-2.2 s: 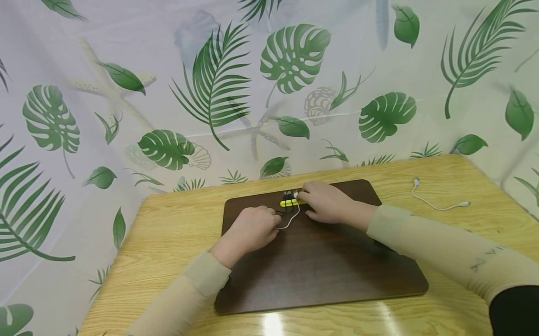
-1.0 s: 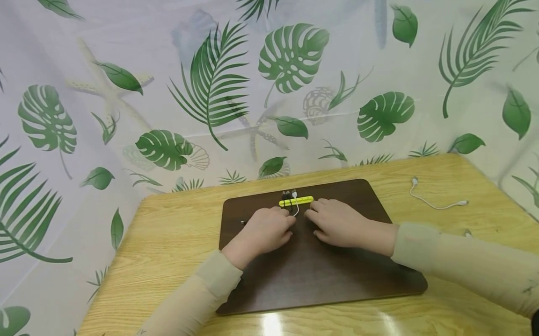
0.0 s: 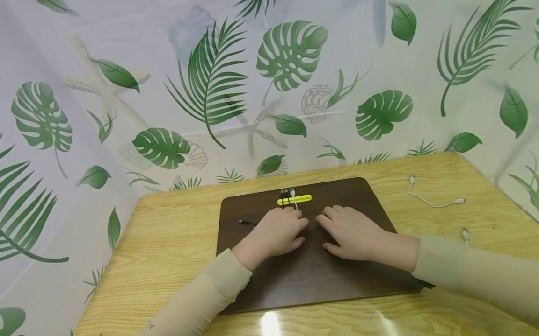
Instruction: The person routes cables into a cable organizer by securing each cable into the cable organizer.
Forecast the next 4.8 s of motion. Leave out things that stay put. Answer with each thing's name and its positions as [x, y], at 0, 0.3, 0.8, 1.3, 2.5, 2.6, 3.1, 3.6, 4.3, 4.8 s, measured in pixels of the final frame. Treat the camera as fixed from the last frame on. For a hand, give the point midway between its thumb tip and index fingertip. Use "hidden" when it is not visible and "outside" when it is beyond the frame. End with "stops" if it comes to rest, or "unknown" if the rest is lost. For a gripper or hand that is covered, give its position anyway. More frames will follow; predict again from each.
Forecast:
left hand: [309, 228] [312, 228] [321, 228] [329, 229] [355, 237] [358, 239] [367, 246] [379, 251] [392, 258] [404, 257]
right hand: [325, 228] [331, 228] [341, 227] [354, 226] [389, 236] [392, 237] [412, 239] [428, 246] [452, 252] [475, 258]

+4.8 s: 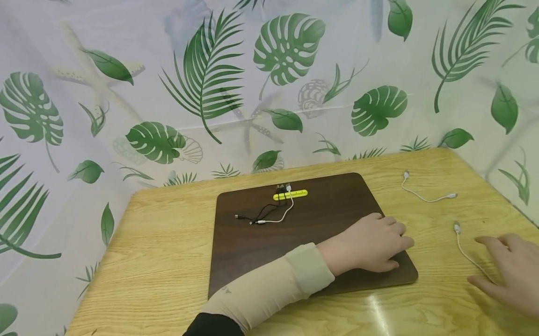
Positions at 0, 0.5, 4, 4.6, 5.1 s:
white USB cable: [470, 259] [470, 259] [474, 276] stops
left hand: [398, 251] [415, 245] [448, 251] [445, 253] [444, 254]
right hand: [466, 251] [481, 256] unknown

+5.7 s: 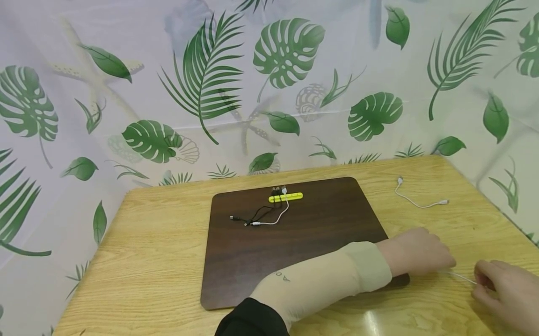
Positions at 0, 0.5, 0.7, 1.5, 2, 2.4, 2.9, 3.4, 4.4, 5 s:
white USB cable: [460, 276] [460, 271] [458, 269] [447, 257] [437, 249] [426, 241] [414, 233] [404, 229] [379, 222] [369, 219]
left hand: [432, 257] [433, 252] [432, 248] [421, 239] [413, 230] [403, 222] [391, 215] [376, 207] [363, 204] [356, 202]
right hand: [469, 274] [470, 271] [469, 271] [461, 261] [454, 255] [445, 248] [435, 243] [420, 235] [402, 231] [391, 228]

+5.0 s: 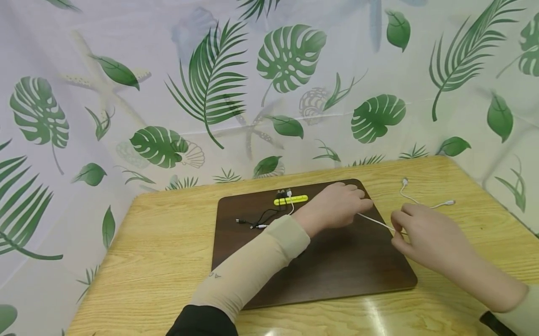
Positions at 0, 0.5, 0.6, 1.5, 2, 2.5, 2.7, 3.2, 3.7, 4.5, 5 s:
white USB cable: [374, 220] [366, 218] [363, 218] [350, 216] [338, 212] [330, 209] [326, 209] [319, 207] [316, 209] [308, 212] [305, 211]
left hand: [360, 204] [351, 202] [349, 201] [338, 200] [328, 196] [319, 194] [316, 193] [310, 193] stops
right hand: [397, 229] [389, 227] [387, 226] [373, 224] [362, 219] [353, 216] [349, 216] [341, 214] [335, 215] [327, 217] [324, 217]

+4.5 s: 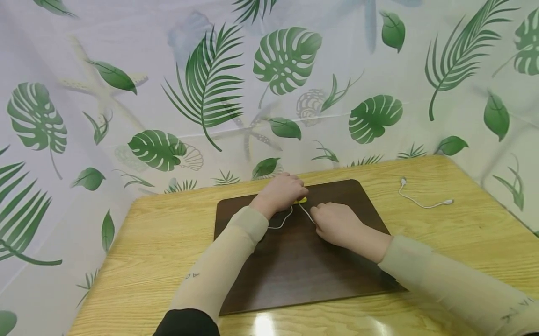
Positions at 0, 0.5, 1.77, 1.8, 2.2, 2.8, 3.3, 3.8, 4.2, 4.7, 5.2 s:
white USB cable: [307, 213] [302, 210] [301, 214] [301, 214] [300, 220] [303, 222] [303, 222] [303, 222] [300, 223] [311, 218] [311, 218]
right hand: [325, 218] [323, 217] [316, 219] [316, 220] [315, 221] [317, 224] [318, 226] [321, 227] [322, 225] [329, 224] [339, 220]

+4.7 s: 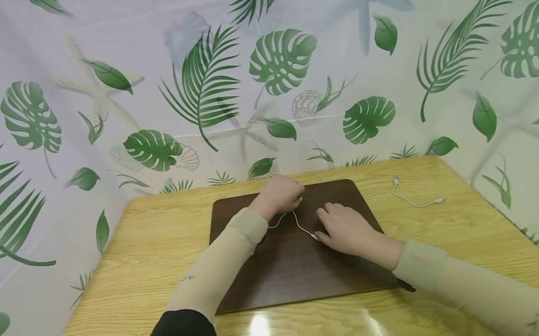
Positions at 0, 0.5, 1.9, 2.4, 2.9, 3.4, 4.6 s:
left hand: [303, 195] [311, 198] [338, 205] [348, 208] [356, 209] [365, 211] [379, 210]
right hand: [324, 223] [334, 219] [359, 215] [366, 216] [376, 217] [386, 215] [409, 209]

